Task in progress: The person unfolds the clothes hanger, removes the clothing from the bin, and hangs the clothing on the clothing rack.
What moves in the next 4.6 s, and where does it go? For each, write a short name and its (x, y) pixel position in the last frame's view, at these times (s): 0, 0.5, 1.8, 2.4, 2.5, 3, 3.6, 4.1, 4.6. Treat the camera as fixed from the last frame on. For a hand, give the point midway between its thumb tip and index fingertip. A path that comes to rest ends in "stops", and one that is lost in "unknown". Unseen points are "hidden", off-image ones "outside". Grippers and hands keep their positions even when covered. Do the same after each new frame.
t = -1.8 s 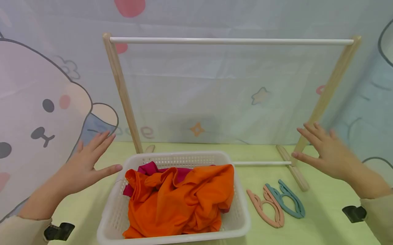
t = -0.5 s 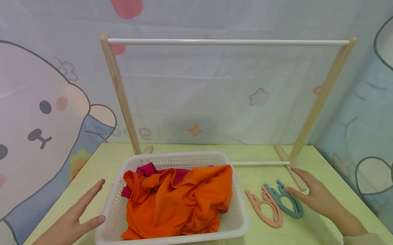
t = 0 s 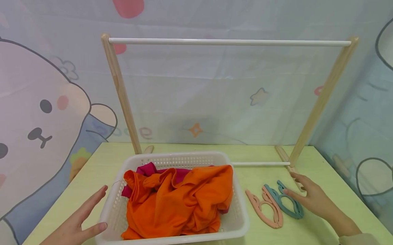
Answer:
blue folding clothes hanger: (287, 203) (287, 203) (287, 203) (286, 204) (286, 203) (288, 202) (288, 201) (287, 190) (284, 181)
left hand: (112, 196) (113, 203) (112, 208) (113, 208) (113, 207) (114, 207) (114, 207) (114, 206) (112, 196)
right hand: (280, 178) (278, 182) (280, 189) (283, 190) (283, 191) (285, 189) (284, 187) (284, 177) (281, 167)

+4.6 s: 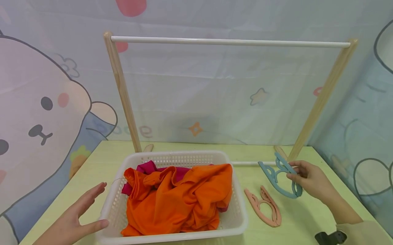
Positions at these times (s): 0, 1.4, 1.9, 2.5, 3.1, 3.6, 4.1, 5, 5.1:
blue folding clothes hanger: (282, 180) (247, 167) (232, 166) (216, 168) (209, 174) (209, 177) (210, 181) (218, 200) (218, 200)
left hand: (112, 193) (162, 170) (183, 170) (199, 169) (204, 172) (205, 175) (205, 179) (211, 196) (210, 196)
right hand: (280, 167) (246, 155) (233, 154) (217, 156) (211, 161) (210, 163) (210, 166) stops

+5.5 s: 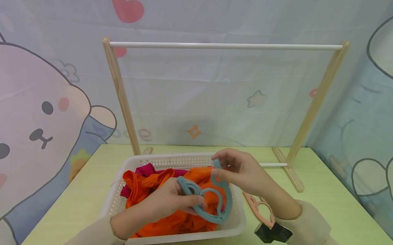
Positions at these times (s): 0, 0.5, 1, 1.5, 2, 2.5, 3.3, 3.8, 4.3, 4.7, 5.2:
blue folding clothes hanger: (212, 197) (206, 196) (201, 192) (198, 189) (197, 187) (195, 186) (194, 190) (195, 192) (196, 190) stops
left hand: (202, 196) (193, 190) (183, 183) (180, 178) (177, 176) (174, 174) (175, 178) (178, 178) (179, 176) stops
right hand: (210, 164) (221, 157) (230, 156) (232, 159) (235, 161) (235, 164) (230, 173) (226, 185) (227, 183) (228, 179) (232, 168)

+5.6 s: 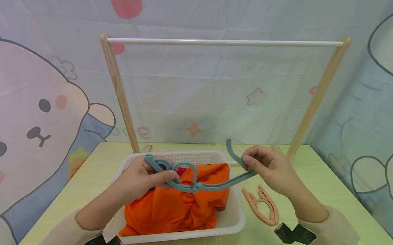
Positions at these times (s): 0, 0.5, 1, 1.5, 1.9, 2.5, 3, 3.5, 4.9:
blue folding clothes hanger: (195, 186) (192, 185) (189, 183) (187, 179) (187, 177) (187, 177) (190, 177) (199, 181) (208, 186)
left hand: (178, 172) (173, 170) (169, 167) (165, 164) (164, 162) (165, 163) (170, 164) (179, 169) (187, 173)
right hand: (238, 158) (249, 152) (253, 151) (254, 152) (255, 152) (257, 149) (252, 146) (228, 149) (206, 185)

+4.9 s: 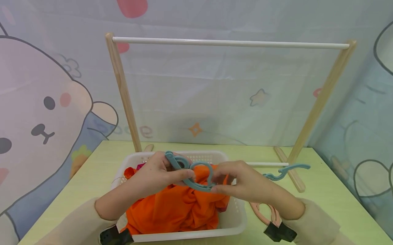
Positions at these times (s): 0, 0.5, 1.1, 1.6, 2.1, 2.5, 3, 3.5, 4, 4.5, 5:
blue folding clothes hanger: (211, 186) (211, 185) (215, 174) (216, 168) (217, 162) (217, 160) (217, 159) (220, 160) (225, 162) (226, 167) (224, 173)
left hand: (190, 173) (191, 171) (188, 163) (184, 162) (184, 161) (184, 161) (184, 160) (188, 163) (185, 166) (191, 177) (194, 185)
right hand: (209, 186) (210, 185) (213, 173) (213, 168) (216, 164) (216, 161) (215, 160) (219, 160) (224, 161) (225, 167) (223, 173)

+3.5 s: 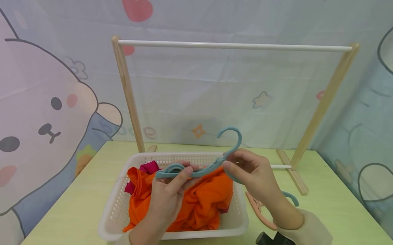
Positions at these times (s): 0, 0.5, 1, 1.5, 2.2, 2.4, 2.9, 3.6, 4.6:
blue folding clothes hanger: (222, 161) (227, 163) (228, 168) (226, 174) (225, 175) (225, 175) (228, 172) (231, 169) (240, 162)
left hand: (191, 163) (188, 166) (193, 177) (196, 185) (196, 189) (196, 189) (197, 184) (190, 171) (174, 161)
right hand: (222, 161) (226, 162) (227, 168) (225, 174) (223, 176) (223, 175) (225, 173) (228, 171) (237, 162)

